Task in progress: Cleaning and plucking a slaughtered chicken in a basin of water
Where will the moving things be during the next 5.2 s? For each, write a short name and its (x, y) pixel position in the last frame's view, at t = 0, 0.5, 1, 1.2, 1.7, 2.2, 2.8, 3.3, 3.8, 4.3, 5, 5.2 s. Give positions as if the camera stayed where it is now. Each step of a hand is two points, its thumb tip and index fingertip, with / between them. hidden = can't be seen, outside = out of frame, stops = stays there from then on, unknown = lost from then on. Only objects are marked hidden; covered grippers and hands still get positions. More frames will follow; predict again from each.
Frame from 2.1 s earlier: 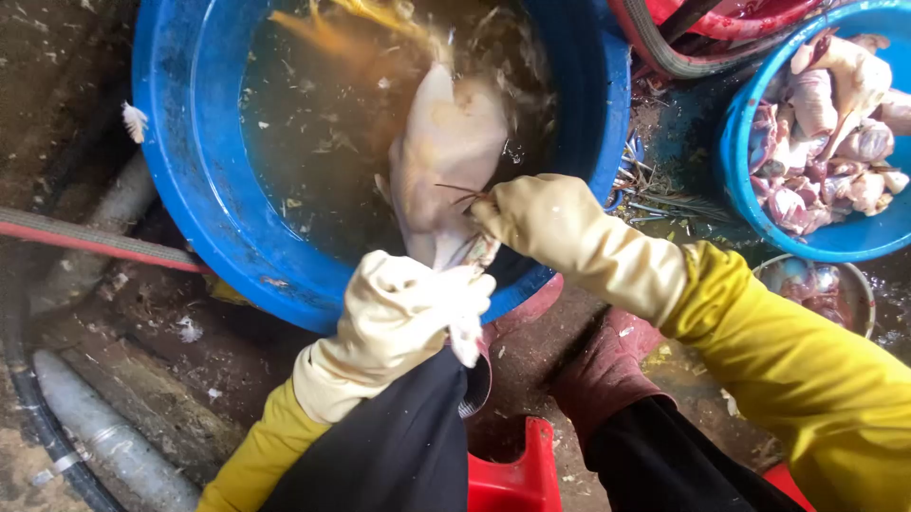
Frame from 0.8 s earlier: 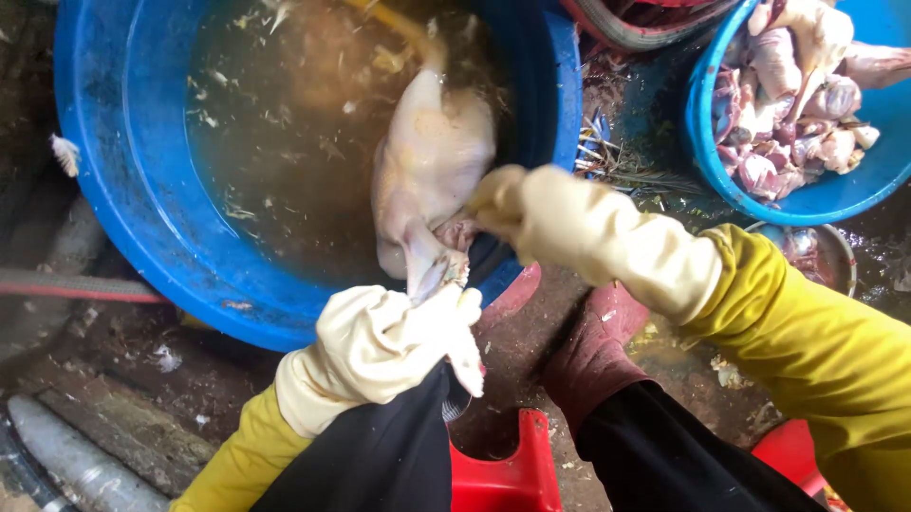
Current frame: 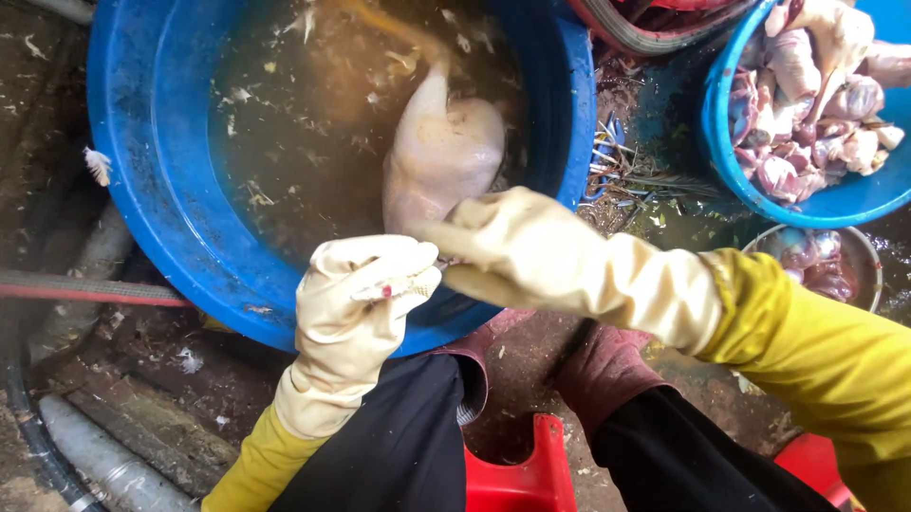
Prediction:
left hand: (420, 279)/(432, 270) (417, 250)/(418, 263) (453, 295)/(469, 294) (453, 323)/(471, 303) (451, 356)/(473, 331) (456, 347)/(482, 319) (445, 355)/(467, 335) (442, 275)/(445, 265) (406, 142)/(399, 112) (413, 139)/(401, 118) (377, 88)/(393, 93) (379, 114)/(378, 109)
right hand: (459, 250)/(422, 230) (503, 272)/(506, 274) (477, 265)/(441, 253) (516, 298)/(483, 271) (470, 292)/(457, 293) (461, 277)/(470, 287) (445, 268)/(450, 270) (496, 204)/(498, 188) (444, 170)/(444, 178) (445, 160)/(453, 166) (435, 183)/(451, 187) (439, 186)/(456, 188)

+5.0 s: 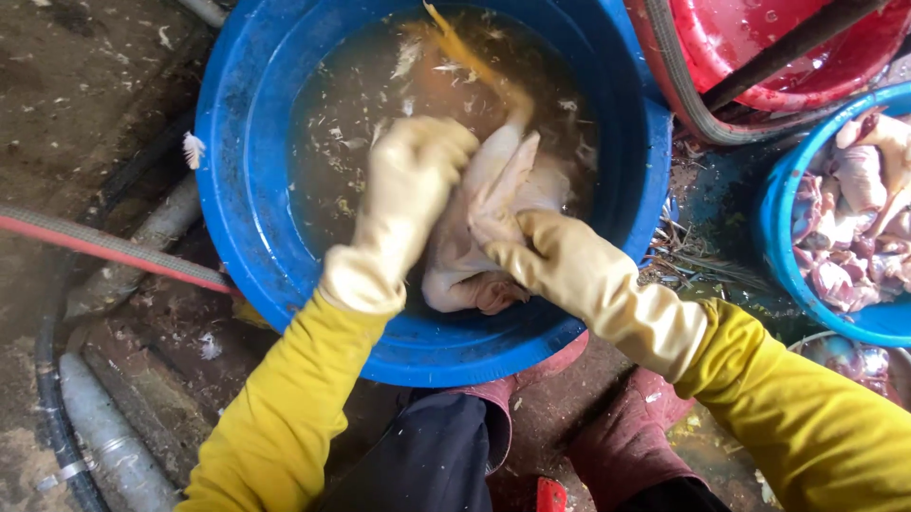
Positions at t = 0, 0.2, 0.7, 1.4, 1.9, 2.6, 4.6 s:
left hand: (458, 148)/(471, 155) (457, 173)/(453, 166) (497, 181)/(523, 169) (488, 166)/(486, 198) (431, 195)/(430, 185) (441, 194)/(451, 220) (451, 208)/(467, 183)
right hand: (489, 241)/(502, 246) (492, 244)/(505, 247) (484, 269)/(495, 260) (472, 274)/(481, 266) (480, 239)/(491, 236) (488, 232)/(498, 246) (466, 238)/(459, 235)

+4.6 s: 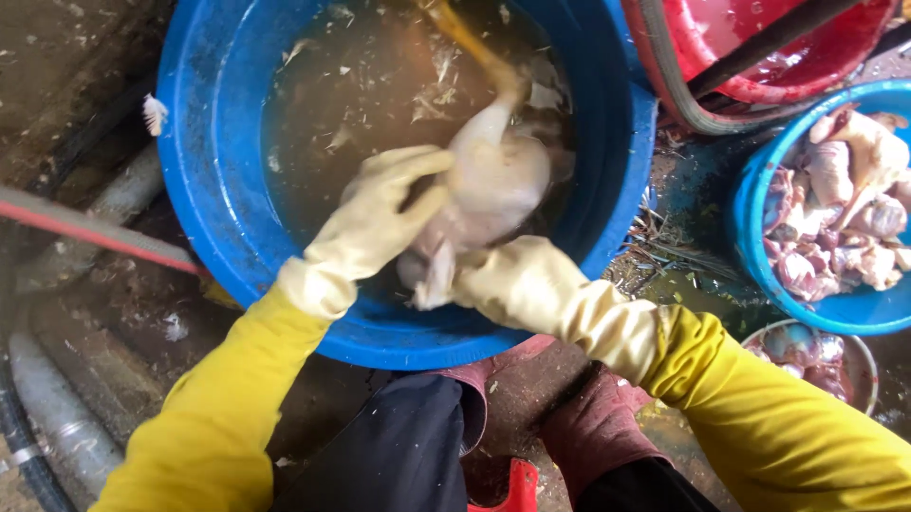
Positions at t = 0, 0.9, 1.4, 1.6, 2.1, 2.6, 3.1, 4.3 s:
whole plucked chicken: (484, 192) (476, 202) (481, 208) (477, 203) (475, 198) (467, 196) (460, 195) (411, 221)
left hand: (440, 190)/(457, 163) (494, 132)/(492, 135) (508, 156)/(504, 157) (495, 145)/(487, 150) (487, 140)/(486, 145) (459, 121)/(439, 133) (450, 133)/(441, 133) (445, 197)/(437, 160)
right hand: (454, 221)/(446, 219) (463, 304)/(481, 287) (465, 303)/(482, 288) (465, 302)/(482, 288) (467, 301)/(485, 286) (461, 295)/(468, 283) (465, 302)/(479, 288) (473, 286)/(508, 269)

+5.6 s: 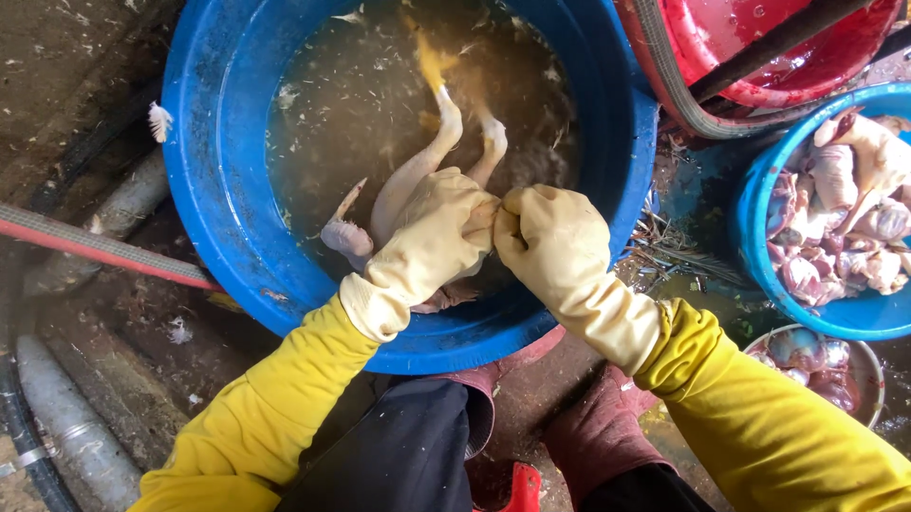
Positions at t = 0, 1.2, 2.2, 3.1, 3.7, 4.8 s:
whole plucked chicken: (416, 206) (410, 203) (439, 221) (423, 205) (453, 230) (469, 215)
left hand: (483, 242)/(477, 226) (499, 239)/(498, 234) (480, 189)/(481, 174) (487, 200)/(472, 211) (470, 204)/(452, 212) (493, 187)/(485, 188)
right hand: (504, 210)/(508, 209) (522, 194)/(526, 194) (485, 217)/(478, 179) (491, 220)/(487, 203) (488, 220)/(465, 185) (502, 185)/(489, 163)

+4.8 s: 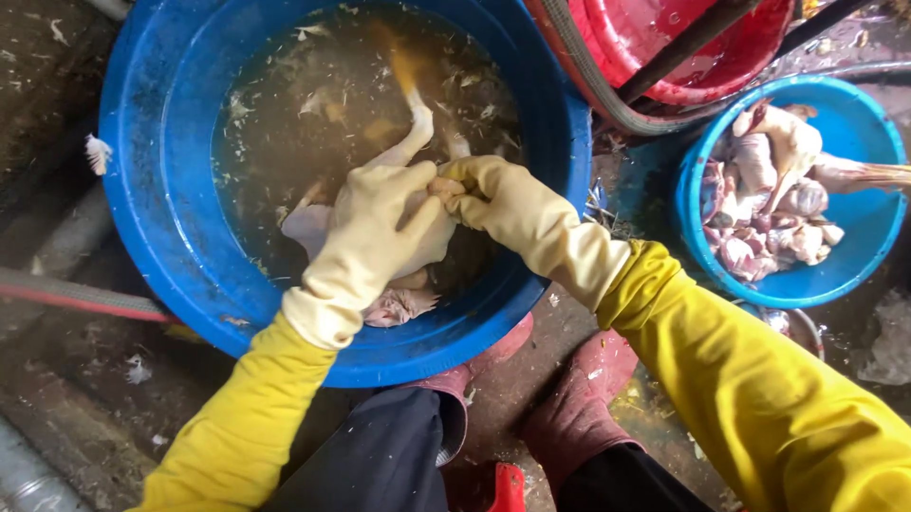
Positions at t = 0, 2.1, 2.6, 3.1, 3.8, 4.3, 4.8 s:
whole plucked chicken: (420, 228) hidden hidden (338, 215) (328, 187) (355, 238) (364, 224)

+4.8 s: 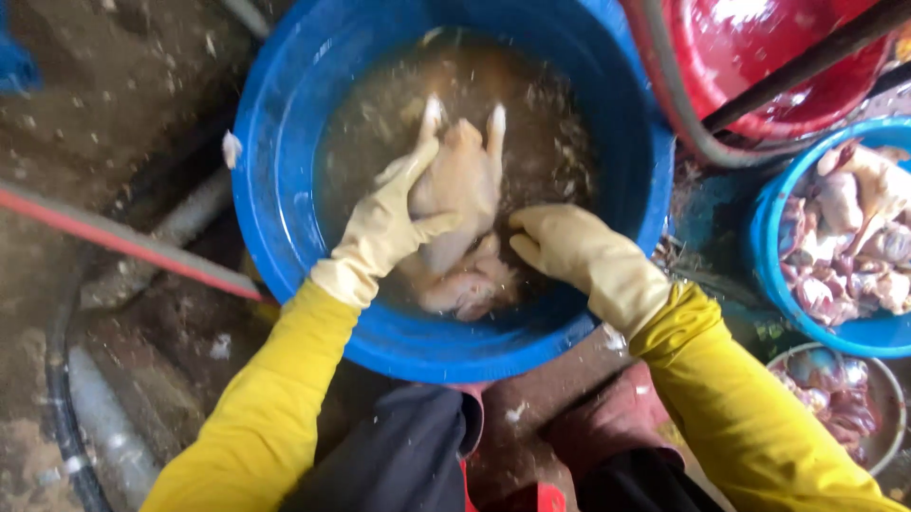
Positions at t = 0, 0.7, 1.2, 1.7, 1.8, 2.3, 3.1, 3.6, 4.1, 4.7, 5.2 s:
whole plucked chicken: (455, 199) (465, 211) (465, 228) (462, 236) (464, 240) (471, 251) (480, 249) stops
left hand: (465, 225)/(441, 139) (501, 149)/(481, 147) (458, 183)/(462, 135) (474, 175)/(485, 191) (480, 182)/(494, 190) (498, 213)/(461, 120) (497, 200)/(477, 134) (493, 206)/(498, 216) (491, 218)/(493, 227) (495, 207)/(498, 218) (494, 211)/(499, 224)
right hand: (510, 241)/(509, 224) (510, 239)/(509, 234) (512, 244)/(518, 238) (505, 229)/(503, 203) (513, 204)/(501, 156) (496, 204)/(473, 158) (505, 204)/(496, 193) (508, 199)/(502, 198) (512, 196)/(501, 205) stops

